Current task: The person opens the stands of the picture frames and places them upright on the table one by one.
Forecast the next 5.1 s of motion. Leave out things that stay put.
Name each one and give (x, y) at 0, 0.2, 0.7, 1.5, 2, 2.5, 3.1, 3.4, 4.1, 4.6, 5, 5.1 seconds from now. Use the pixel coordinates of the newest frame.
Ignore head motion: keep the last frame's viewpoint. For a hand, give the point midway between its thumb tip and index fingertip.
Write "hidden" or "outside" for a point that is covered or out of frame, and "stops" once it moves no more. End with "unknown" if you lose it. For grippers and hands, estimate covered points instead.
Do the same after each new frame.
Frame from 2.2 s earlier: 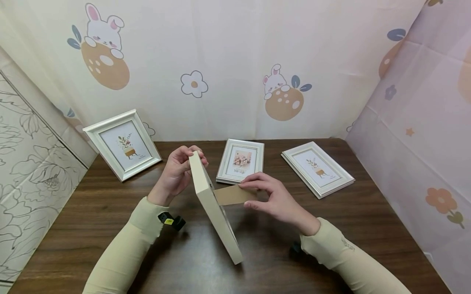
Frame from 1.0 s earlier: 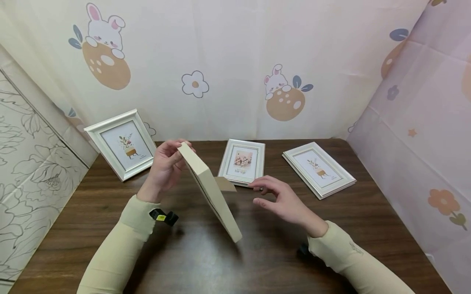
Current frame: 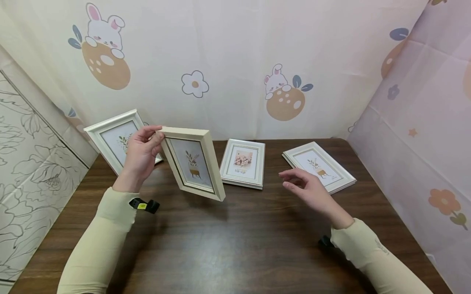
cream picture frame with plant print: (191, 163) (191, 158) (191, 148) (188, 142) stops
left hand: (168, 130) (169, 125) (174, 116) (174, 114) (172, 117) (168, 117) (159, 126) (168, 138) (198, 160) (201, 176) (196, 192) (196, 193)
right hand: (289, 180) (287, 184) (284, 191) (286, 193) (285, 193) (288, 190) (291, 186) (291, 184) (287, 173) (281, 165) (281, 156) (280, 154)

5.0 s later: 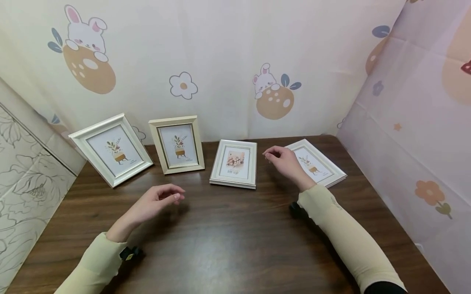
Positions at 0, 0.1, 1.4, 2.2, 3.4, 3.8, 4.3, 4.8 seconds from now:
left hand: (188, 195) (189, 196) (208, 208) (206, 210) (194, 200) (187, 195) (177, 190) (177, 190)
right hand: (272, 155) (272, 153) (263, 146) (265, 149) (272, 140) stops

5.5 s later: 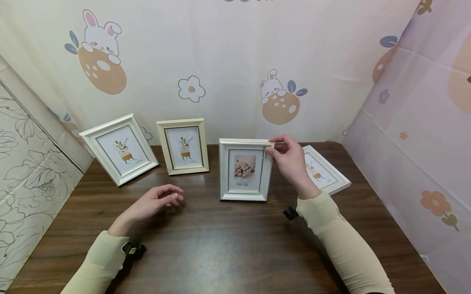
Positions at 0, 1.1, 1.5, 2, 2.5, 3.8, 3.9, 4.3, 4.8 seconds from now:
white picture frame with pink flower photo: (245, 170) (246, 177) (248, 188) (252, 194) (260, 200) (266, 206) (267, 207) (272, 211) (271, 210)
left hand: (186, 195) (202, 202) (204, 193) (220, 197) (235, 211) (243, 224) (241, 223) (238, 218) (239, 219)
right hand: (275, 144) (279, 147) (281, 149) (284, 150) (282, 150) (282, 152) (282, 153) stops

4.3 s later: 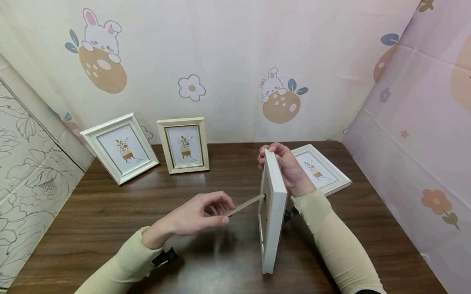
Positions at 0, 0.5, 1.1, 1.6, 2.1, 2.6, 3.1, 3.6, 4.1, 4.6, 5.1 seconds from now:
white picture frame with pink flower photo: (272, 209) (271, 209) (270, 206) (275, 196) (268, 180) (264, 167) (260, 151) (256, 149) (250, 149) stops
left hand: (238, 217) (239, 218) (239, 221) (224, 217) (211, 215) (205, 209) (200, 200) (193, 187) (196, 190) (200, 194) (208, 201)
right hand: (280, 154) (281, 155) (281, 152) (293, 145) (299, 137) (300, 132) (295, 124) (289, 124) (281, 124) (279, 125) (289, 125)

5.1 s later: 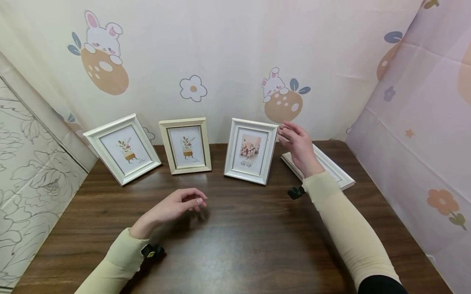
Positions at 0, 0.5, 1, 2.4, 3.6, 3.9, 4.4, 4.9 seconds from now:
white picture frame with plant print: (324, 167) (324, 167) (324, 167) (315, 167) (324, 168) (322, 168) (321, 170) (317, 175)
left hand: (210, 202) (221, 210) (231, 217) (237, 226) (213, 207) (210, 204) (207, 202) (203, 197)
right hand: (291, 125) (317, 130) (326, 137) (331, 150) (343, 142) (345, 142) (351, 145) (347, 148)

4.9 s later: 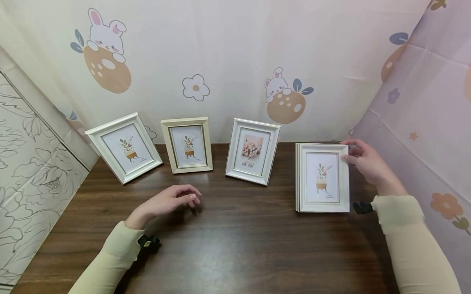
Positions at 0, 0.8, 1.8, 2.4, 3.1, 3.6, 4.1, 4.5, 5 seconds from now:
white picture frame with plant print: (322, 177) (307, 186) (290, 187) (284, 194) (297, 200) (298, 202) (296, 196) (294, 194) (297, 197)
left hand: (204, 197) (200, 186) (215, 201) (221, 206) (228, 211) (254, 220) (271, 232) (272, 235) (265, 230)
right hand: (350, 150) (335, 153) (321, 149) (315, 147) (312, 144) stops

